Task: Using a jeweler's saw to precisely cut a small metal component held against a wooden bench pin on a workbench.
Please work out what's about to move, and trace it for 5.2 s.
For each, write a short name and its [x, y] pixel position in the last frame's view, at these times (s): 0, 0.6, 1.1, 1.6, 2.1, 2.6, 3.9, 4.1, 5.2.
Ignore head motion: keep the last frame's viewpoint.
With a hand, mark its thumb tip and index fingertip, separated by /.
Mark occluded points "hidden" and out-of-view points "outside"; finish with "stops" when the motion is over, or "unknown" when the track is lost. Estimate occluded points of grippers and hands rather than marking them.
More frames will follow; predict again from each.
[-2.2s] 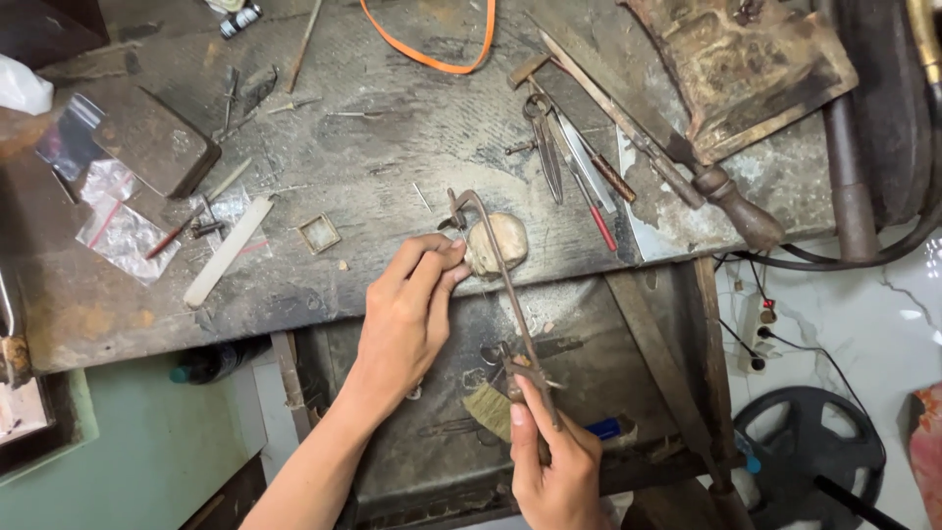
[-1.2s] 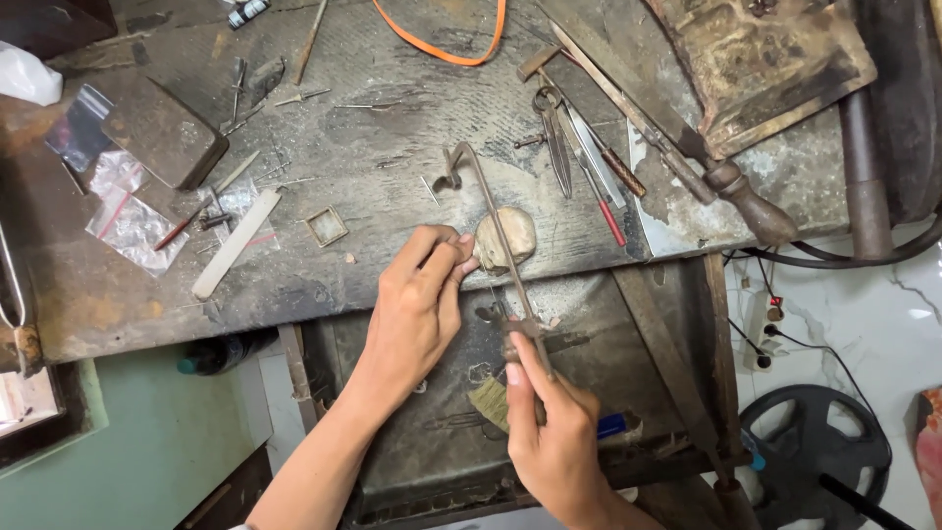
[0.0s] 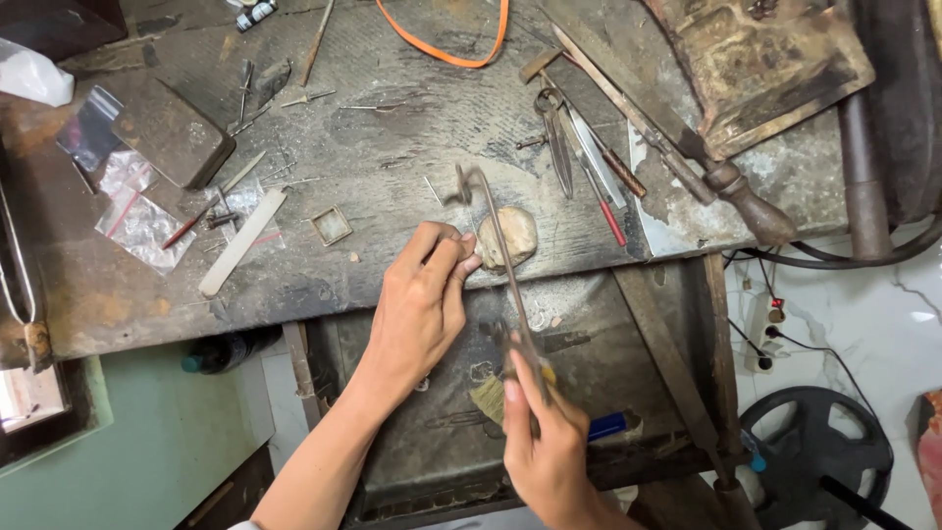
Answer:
jeweler's saw: [518, 300] [512, 275] [520, 309] [516, 283] [522, 318] [517, 296] [582, 322] stops
small silver ring: [475, 247] [475, 249] [474, 249] [474, 248] [475, 250] [475, 246] [462, 245] [460, 247] [449, 259]
left hand: [468, 254]/[459, 272] [469, 253]/[460, 272] [468, 253]/[460, 270] [468, 253]/[459, 272] [468, 254]/[459, 273] [468, 253]/[459, 274] [464, 259]/[446, 213] [464, 258]/[462, 231] [480, 346]/[471, 311]
right hand: [511, 390]/[513, 352] [506, 372]/[509, 337] [511, 393]/[515, 358] [507, 380]/[510, 346] [509, 392]/[514, 360] [505, 389]/[509, 358] [536, 411]/[540, 380] [535, 412]/[540, 381] [528, 419]/[547, 387]

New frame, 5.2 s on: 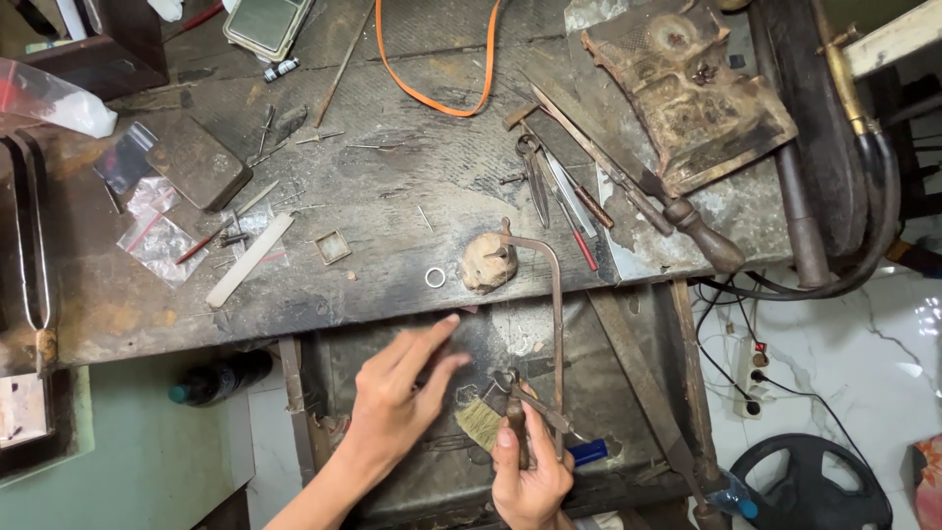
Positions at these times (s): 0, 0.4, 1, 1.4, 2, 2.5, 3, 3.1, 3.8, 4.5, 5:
jeweler's saw: [558, 346] [553, 348] [538, 345] [516, 345] [463, 357] [581, 315] [535, 301] [520, 296] [493, 271] [487, 269] [492, 281]
small silver ring: [434, 277] [434, 277] [434, 277] [434, 277] [434, 277] [434, 277] [457, 273] stops
white wax stick: [250, 261] [250, 261] [244, 238] [347, 293] [382, 321] [240, 261] stops
left hand: [461, 355]/[453, 321] [454, 373]/[450, 337] [237, 260]/[227, 238] [340, 322]/[351, 307] [376, 345]/[386, 328] [424, 292]/[421, 256] [459, 282]/[456, 261] [457, 283]/[459, 267] [449, 273]/[456, 268] [446, 273]/[453, 277] [444, 273]/[448, 282]
right hand: [506, 433]/[525, 403] [504, 434]/[524, 400] [494, 430]/[516, 401] [487, 428]/[507, 401] [480, 440]/[491, 415] [538, 412]/[554, 372] [520, 399]/[529, 365] [509, 387]/[517, 353] [489, 361]/[495, 332] [481, 359]/[487, 330] [486, 372]/[490, 343]

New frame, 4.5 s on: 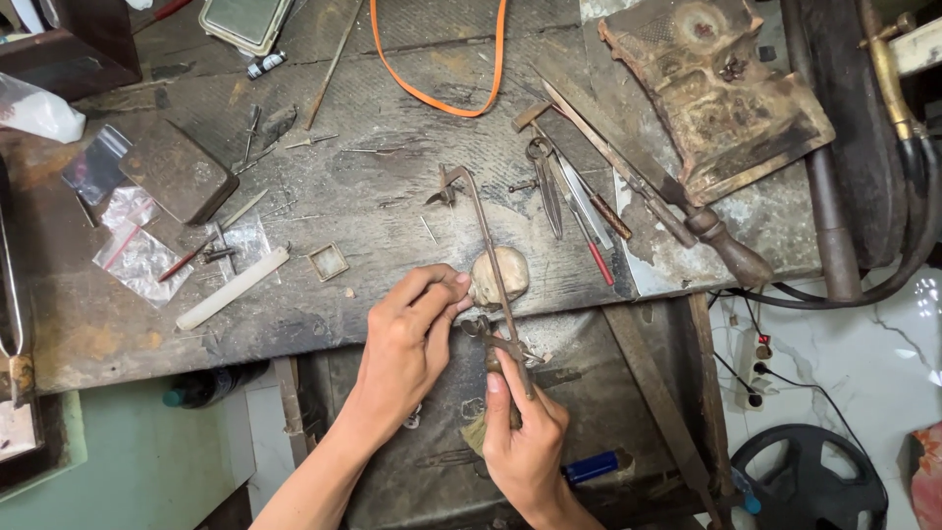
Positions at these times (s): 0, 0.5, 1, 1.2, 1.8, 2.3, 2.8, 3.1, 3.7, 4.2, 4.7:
jeweler's saw: [499, 284] [504, 297] [517, 341] [507, 295] [520, 343] [513, 315] [525, 316] [514, 305] [511, 300] [508, 294] [503, 289]
right hand: [493, 382]/[500, 350] [499, 395]/[502, 364] [510, 427]/[512, 398] [499, 397]/[504, 363] [509, 430]/[512, 398] [504, 409]/[508, 377] [512, 419]/[516, 383] [506, 405]/[507, 370] [504, 401]/[506, 366] stops

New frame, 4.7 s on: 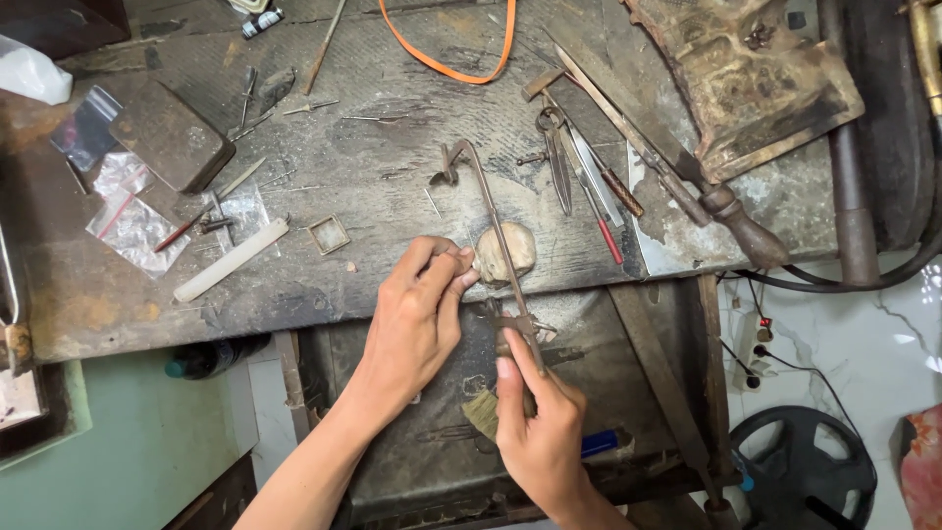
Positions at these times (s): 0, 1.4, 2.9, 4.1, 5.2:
jeweler's saw: [509, 266] [513, 271] [527, 325] [511, 283] [525, 320]
left hand: [464, 270]/[458, 283] [459, 272]/[462, 279] [465, 273]/[467, 269] [457, 272]/[462, 281] [465, 271]/[472, 264]
right hand: [506, 373]/[510, 338] [511, 381]/[515, 345] [519, 419]/[523, 388] [507, 382]/[511, 347] [516, 410]/[520, 377]

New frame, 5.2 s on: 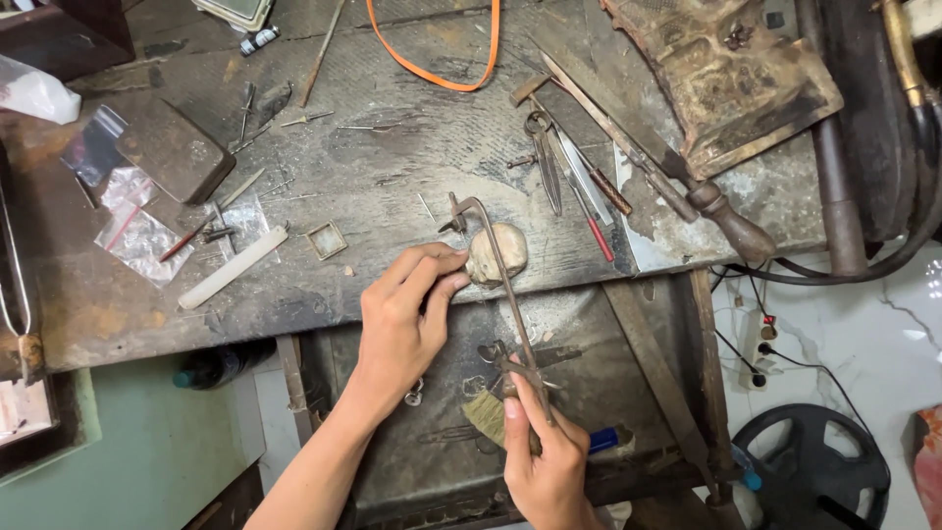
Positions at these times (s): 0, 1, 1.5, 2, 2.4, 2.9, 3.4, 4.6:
jeweler's saw: [518, 318] [501, 271] [511, 303] [515, 311] [505, 284] [509, 304] [518, 315] [509, 300]
left hand: [457, 271]/[463, 263] [452, 270]/[454, 281] [455, 269]/[452, 282] [455, 270]/[464, 263] [456, 270]/[461, 271] [456, 271]/[458, 277] stops
right hand: [510, 406]/[514, 374] [503, 377]/[506, 342] [505, 395]/[507, 360] [511, 406]/[515, 371] [506, 387]/[507, 352] [509, 400]/[510, 363] [512, 408]/[515, 374] [507, 396]/[509, 360]

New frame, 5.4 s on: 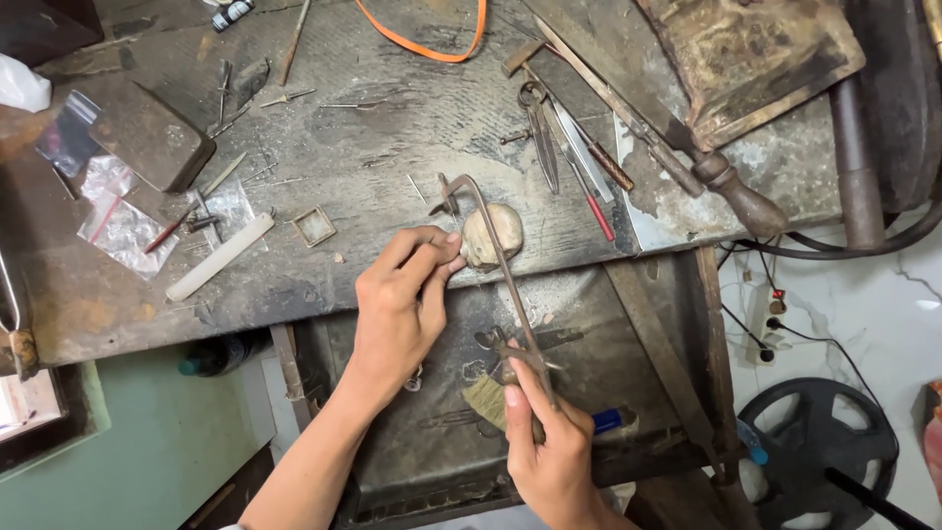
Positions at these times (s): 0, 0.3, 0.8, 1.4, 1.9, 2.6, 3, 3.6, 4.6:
jeweler's saw: [515, 299] [516, 305] [502, 261] [515, 300] [509, 289] [501, 278] [501, 285] [508, 298] [499, 277]
left hand: [450, 254]/[457, 252] [449, 255]/[454, 259] [446, 255]/[450, 264] [450, 254]/[451, 264] [449, 254]/[452, 261] [449, 254]/[447, 270] [449, 255]/[445, 273] [447, 253]/[453, 260] [449, 254]/[451, 262]
right hand: [512, 393]/[515, 359] [510, 400]/[513, 363] [501, 370]/[505, 333] [508, 396]/[512, 360] [505, 391]/[509, 354] [498, 378]/[501, 340] [495, 381]/[499, 346] [504, 397]/[508, 360] [493, 373]/[495, 335]

